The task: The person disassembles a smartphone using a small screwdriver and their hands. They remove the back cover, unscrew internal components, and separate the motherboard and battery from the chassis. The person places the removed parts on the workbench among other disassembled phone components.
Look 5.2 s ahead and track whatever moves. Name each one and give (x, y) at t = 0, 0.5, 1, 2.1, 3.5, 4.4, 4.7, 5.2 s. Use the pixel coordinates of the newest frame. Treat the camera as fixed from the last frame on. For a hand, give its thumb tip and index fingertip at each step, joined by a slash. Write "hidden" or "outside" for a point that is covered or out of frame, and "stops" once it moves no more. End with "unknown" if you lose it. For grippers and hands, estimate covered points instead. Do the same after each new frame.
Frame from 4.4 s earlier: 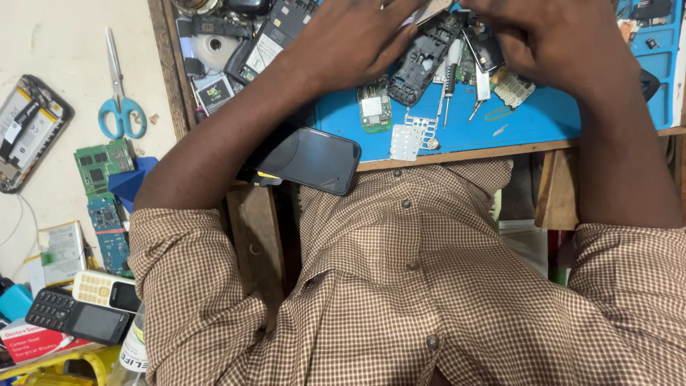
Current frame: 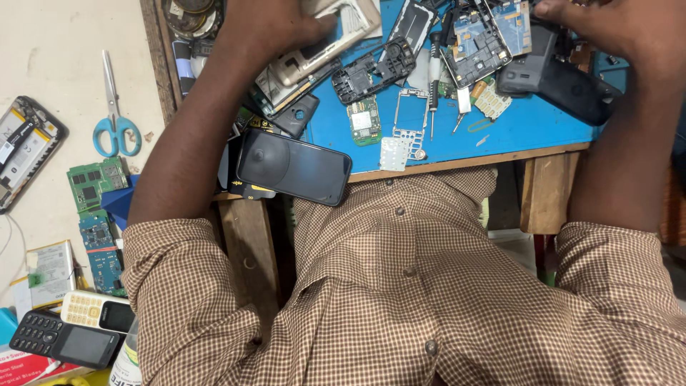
gold phone housing frame: hidden hidden (250, 22) (289, 3) (373, 58) outside outside outside
black feature phone chassis: (373, 71) (373, 71) (385, 59) (335, 27) (391, 113) (403, 120) stops
black smartphone body with exposed internals: (292, 91) (292, 91) (292, 91) (292, 91) (292, 91) (347, 73) (349, 72) (343, 51)
dark grey rectangular battery cover: (541, 45) (545, 31) (574, 22) (561, 18) stops
right hand: (550, 10)/(573, 12) (545, 56)/(577, 22) outside (428, 90)/(404, 67) (401, 101)/(402, 28) outside outside outside

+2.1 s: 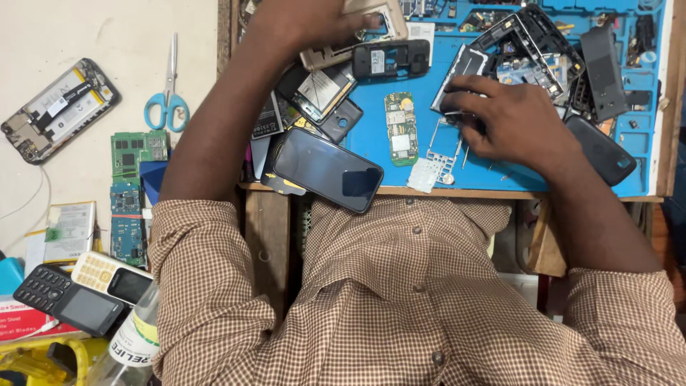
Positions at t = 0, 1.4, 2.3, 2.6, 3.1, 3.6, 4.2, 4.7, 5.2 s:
gold phone housing frame: (359, 32) (428, 90) (538, 50) (524, 51) (513, 47) (443, 79) (458, 64) (484, 61) (426, 48)
black feature phone chassis: (390, 59) (439, 139) (470, 142) stops
black smartphone body with exposed internals: (326, 88) (326, 88) (409, 98) (414, 97) (413, 78) (381, 66) (381, 69) (377, 75) (370, 84)
left hand: (374, 33)/(357, 2) (309, 34)/(293, 23) (384, 93)/(388, 68) (392, 119)/(397, 66) (388, 91)/(399, 64) (381, 54)/(385, 37) (386, 65)/(392, 34) (465, 88)/(473, 59) (400, 15)/(394, 13)
right hand: (466, 127)/(449, 104) (440, 133)/(454, 70) (554, 54)/(551, 56) (562, 40)/(547, 48) (543, 40)/(520, 56) (460, 118)/(446, 79) (444, 125)/(459, 50) (469, 107)/(473, 77) (516, 59)/(517, 42)

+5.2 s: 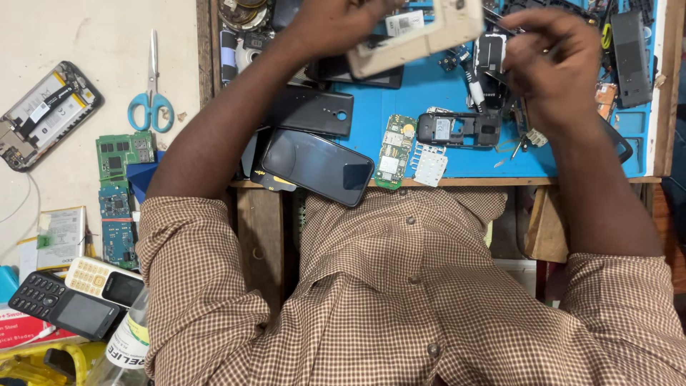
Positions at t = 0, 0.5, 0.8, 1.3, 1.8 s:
gold phone housing frame: (418, 38) (391, 38) (368, 39) stops
metal tweezers: hidden (553, 85) (543, 96) (482, 93) (450, 115)
right hand: (510, 47)/(510, 29) (652, 11)/(649, 28) outside/(642, 48) (579, 61)/(531, 66) (520, 102)/(552, 15)

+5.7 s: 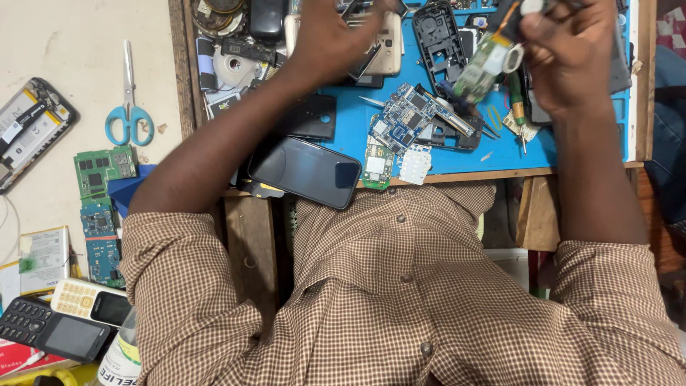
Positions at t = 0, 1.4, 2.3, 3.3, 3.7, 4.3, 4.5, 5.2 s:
green circuit board with wired speakers: (488, 62) (438, 79) (421, 77) (396, 51) (380, 56) (388, 71) (393, 73) (402, 65)
blue-handled screwdriver: hidden hidden hidden (454, 105) (525, 68) (475, 46) (471, 50) (444, 48)
left hand: (386, 8)/(388, 8) (436, 89)/(440, 56) (429, 52)/(439, 23) (399, 17)/(405, 15) (396, 13)/(402, 19) (411, 37)/(417, 24) (414, 39)/(418, 26) (411, 26)/(415, 23)
right hand: (537, 22)/(553, 4) (447, 71)/(466, 53) (463, 60)/(466, 26) (475, 118)/(448, 81) (527, 72)/(545, 58) (493, 64)/(490, 44) (482, 65)/(480, 50) (453, 78)/(451, 51)

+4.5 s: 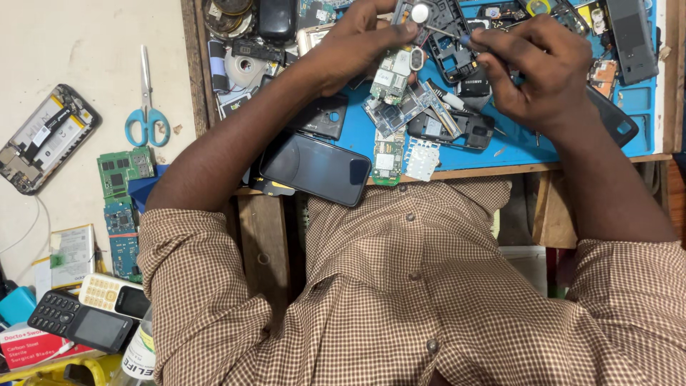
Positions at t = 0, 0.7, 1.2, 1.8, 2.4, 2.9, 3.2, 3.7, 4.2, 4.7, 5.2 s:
green circuit board with wired speakers: (394, 70) (402, 61) (402, 61) (409, 62) (419, 66) (434, 89) (439, 88) (427, 74) (416, 74) stops
blue-handled screwdriver: (469, 41) (443, 40) (442, 39) (453, 35) (510, 51) (492, 76) (502, 73) (487, 59) (471, 43) (477, 72) (470, 71)
left hand: (412, 33)/(417, 20) (408, 21)/(414, 18) (409, 19)/(417, 17) (409, 26)/(417, 12) (418, 29)/(428, 14) (439, 76)/(447, 42) (436, 74)/(448, 44) (420, 43)/(443, 27) (412, 27)/(436, 23) (414, 33)/(435, 21) (414, 37)/(432, 25)
right hand: (482, 56)/(479, 40) (454, 71)/(449, 43) (452, 69)/(447, 36) (465, 51)/(469, 31) (465, 52)/(468, 46) (454, 63)/(466, 39) (455, 61)/(472, 39) (487, 39)/(487, 6) (470, 54)/(464, 26) (441, 88)/(454, 66) (449, 80)/(456, 75)

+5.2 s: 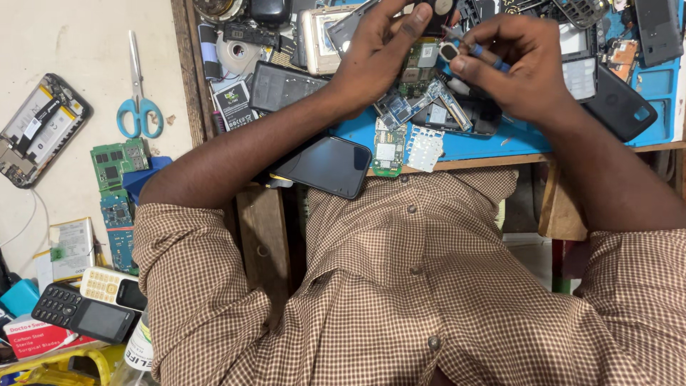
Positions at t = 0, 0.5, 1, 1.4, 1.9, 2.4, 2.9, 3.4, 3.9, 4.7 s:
green circuit board with wired speakers: (422, 59) (414, 46) (409, 50) (413, 53) (426, 71) (429, 78) (432, 74) (425, 71) (422, 70) (417, 73)
blue-handled screwdriver: (482, 54) (504, 33) (493, 39) (476, 26) (496, 46) (475, 55) (497, 42) (489, 42) (490, 37) hidden
left hand: (422, 17)/(442, 4) (407, 1)/outside (409, 2)/outside (412, 9)/(425, 2) (429, 29)/(443, 9) (434, 42)/(445, 14) (433, 32)/(444, 13) (428, 22)/(449, 21) (426, 21)/(447, 17) (422, 24)/(436, 17)
right hand: (459, 64)/(467, 58) (478, 45)/(486, 40) (463, 54)/(473, 37) (477, 41)/(475, 15) (458, 52)/(470, 31) (456, 47)/(465, 42) (468, 42)/(470, 40) (463, 40)/(464, 37) (473, 35)/(462, 39) (499, 43)/(477, 29)

